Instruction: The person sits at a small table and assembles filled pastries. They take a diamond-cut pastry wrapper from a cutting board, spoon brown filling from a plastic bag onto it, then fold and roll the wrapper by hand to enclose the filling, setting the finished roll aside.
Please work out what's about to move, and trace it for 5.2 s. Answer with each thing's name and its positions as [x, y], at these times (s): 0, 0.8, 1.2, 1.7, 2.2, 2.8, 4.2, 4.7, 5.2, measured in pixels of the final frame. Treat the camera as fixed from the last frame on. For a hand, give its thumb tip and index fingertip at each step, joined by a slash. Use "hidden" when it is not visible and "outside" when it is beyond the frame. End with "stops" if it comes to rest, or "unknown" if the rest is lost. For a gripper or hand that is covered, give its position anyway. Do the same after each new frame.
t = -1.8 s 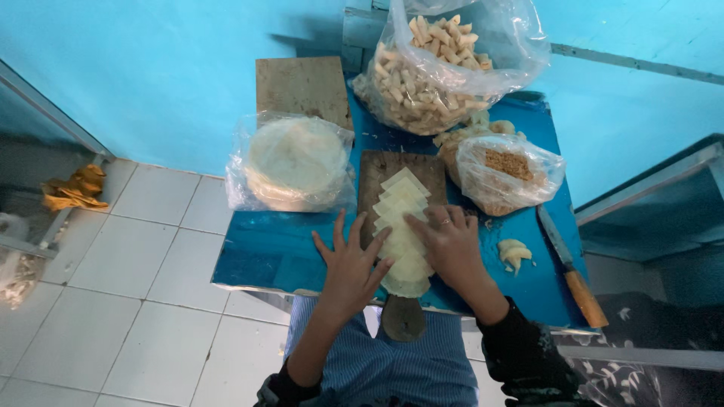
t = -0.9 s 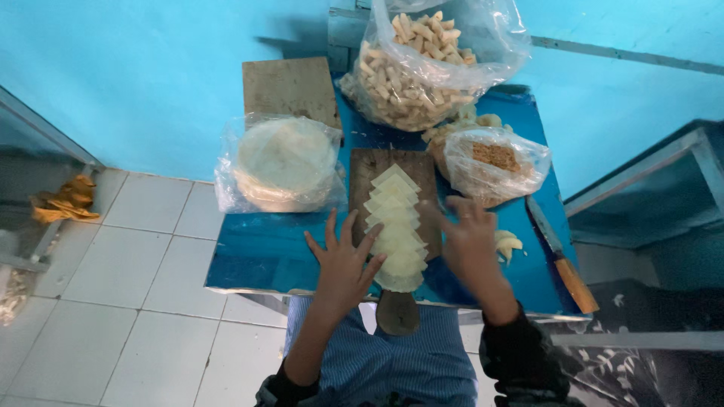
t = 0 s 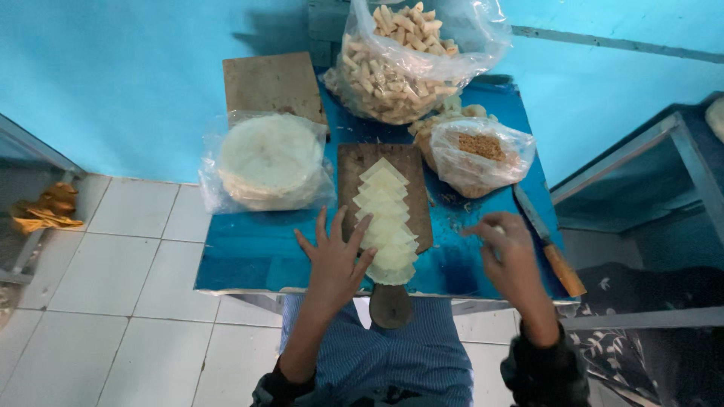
left hand: [375, 247]/[369, 217] [368, 245]/[360, 215] [393, 277]/[385, 249] outside [463, 371]/[465, 340] [371, 248]/[358, 223] [359, 242]/[351, 217] stops
right hand: [488, 246]/[469, 233] [400, 212]/[375, 187] [504, 151]/[506, 101] [696, 46]/outside [564, 214]/[560, 192] [526, 263]/[518, 245] [398, 206]/[373, 186] [396, 191]/[372, 164] [397, 190]/[373, 159]

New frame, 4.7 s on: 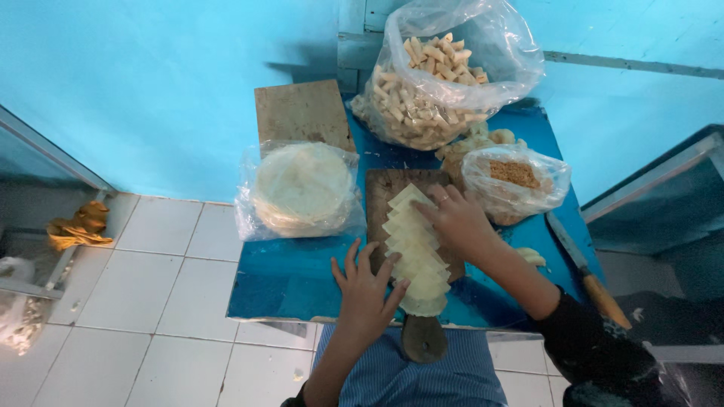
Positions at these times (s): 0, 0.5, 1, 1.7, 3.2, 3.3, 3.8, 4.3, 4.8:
right hand: [439, 227]/[416, 201] [439, 225]/[415, 195] [440, 214]/[414, 179] [444, 239]/[416, 199] [460, 275]/[429, 246] [459, 281]/[428, 253] [477, 298]/[452, 259] [603, 285]/[637, 252] [526, 266]/[535, 235]

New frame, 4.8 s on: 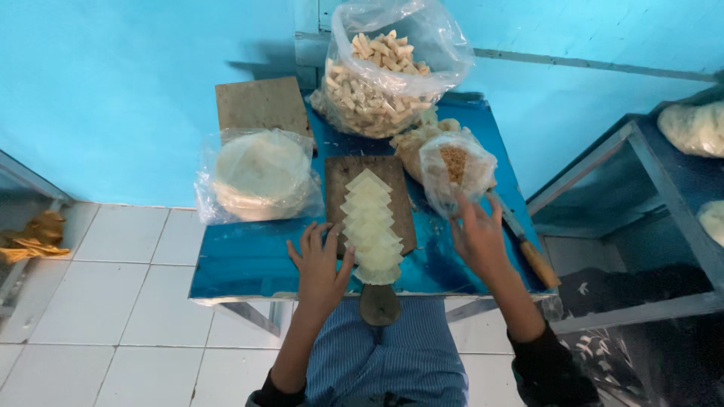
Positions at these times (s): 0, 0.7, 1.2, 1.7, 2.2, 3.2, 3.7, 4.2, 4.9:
white plastic spoon: hidden hidden hidden [445, 104] [459, 161] [461, 173] [480, 179] [412, 256] [389, 265]
left hand: [352, 249]/[339, 226] [347, 239]/[334, 215] [341, 228]/[329, 204] [345, 232]/[335, 207] [352, 237]/[339, 212] [350, 241]/[338, 216] [341, 261]/[333, 246] [350, 278]/[353, 265] [350, 280]/[352, 266]
right hand: [454, 221]/[457, 191] [436, 151]/[426, 135] [394, 132]/[382, 125] [457, 96]/[457, 83] [476, 143]/[472, 120] [478, 164]/[487, 141] [516, 179]/[535, 156] [444, 247]/[455, 226] [420, 267]/[428, 257]

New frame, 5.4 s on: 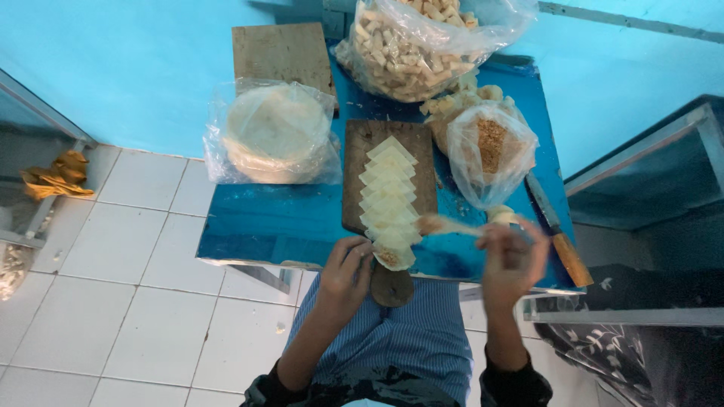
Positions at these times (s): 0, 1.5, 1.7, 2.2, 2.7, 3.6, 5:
white plastic spoon: [450, 227] [495, 170] stops
left hand: [369, 258]/[370, 247] [379, 261]/[385, 238] [381, 257]/[383, 236] [380, 259]/[374, 248] [373, 276]/[375, 252] [379, 257]/[383, 231] [382, 239]/[379, 234]
right hand: [494, 231]/[517, 220] [402, 260]/[430, 227] [400, 260]/[434, 235] [391, 265]/[402, 241] [401, 263]/[398, 240] [398, 260]/[404, 230] [396, 249]/[396, 218]

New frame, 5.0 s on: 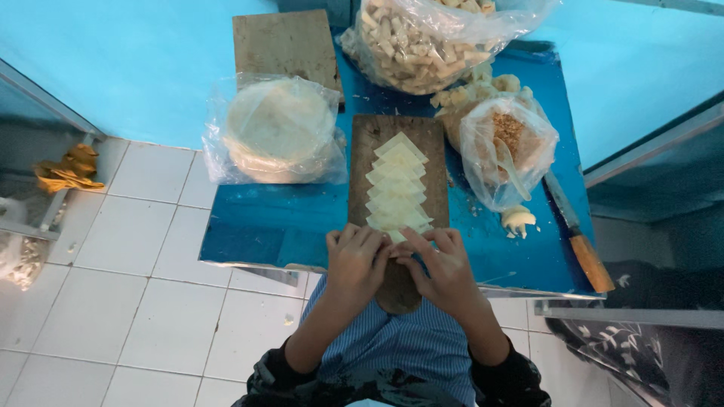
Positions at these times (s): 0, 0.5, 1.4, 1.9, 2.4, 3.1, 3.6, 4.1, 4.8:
white plastic spoon: [511, 168] [511, 168] [511, 168] [511, 168] [511, 168] [511, 168] [511, 168] [511, 168] [529, 81]
diamond-cut pastry wrapper: [396, 246] [393, 242] [400, 259] outside hidden hidden hidden hidden hidden
left hand: [388, 248]/[385, 242] [385, 249]/[381, 242] [398, 259]/[383, 222] [303, 262]/[289, 245] [293, 306]/[293, 300] [291, 178]/[287, 180] [288, 125]/[282, 129] [308, 227]/[302, 229] [401, 218]/[410, 220]
right hand: [404, 259]/[403, 227] [403, 246]/[399, 219] [409, 254]/[421, 206] [660, 49]/outside [513, 309]/[515, 283] [464, 314]/[472, 306] unknown

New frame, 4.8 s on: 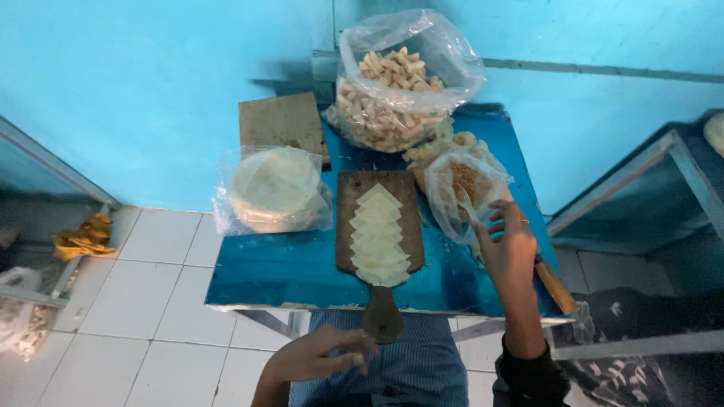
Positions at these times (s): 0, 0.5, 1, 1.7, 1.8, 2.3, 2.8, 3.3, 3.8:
white plastic spoon: [469, 210] [480, 210] [494, 196] [502, 211] [503, 215] [424, 271] [412, 274] [409, 280] [499, 212]
left hand: [361, 358]/[372, 354] [341, 320]/[350, 314] [341, 270]/[346, 260] [358, 285]/[347, 266] [364, 289]/[351, 269] [378, 286]/[359, 270] [380, 286]/[371, 271] [380, 287]/[372, 269] [381, 286]/[377, 266]
right hand: [475, 225]/[494, 205] [504, 213]/[515, 193] [498, 203]/[509, 188] [539, 212]/[562, 202] [541, 217]/[565, 208] [459, 266]/[470, 250] [445, 281]/[453, 275] [442, 295]/[443, 293] [510, 215]/[525, 199]

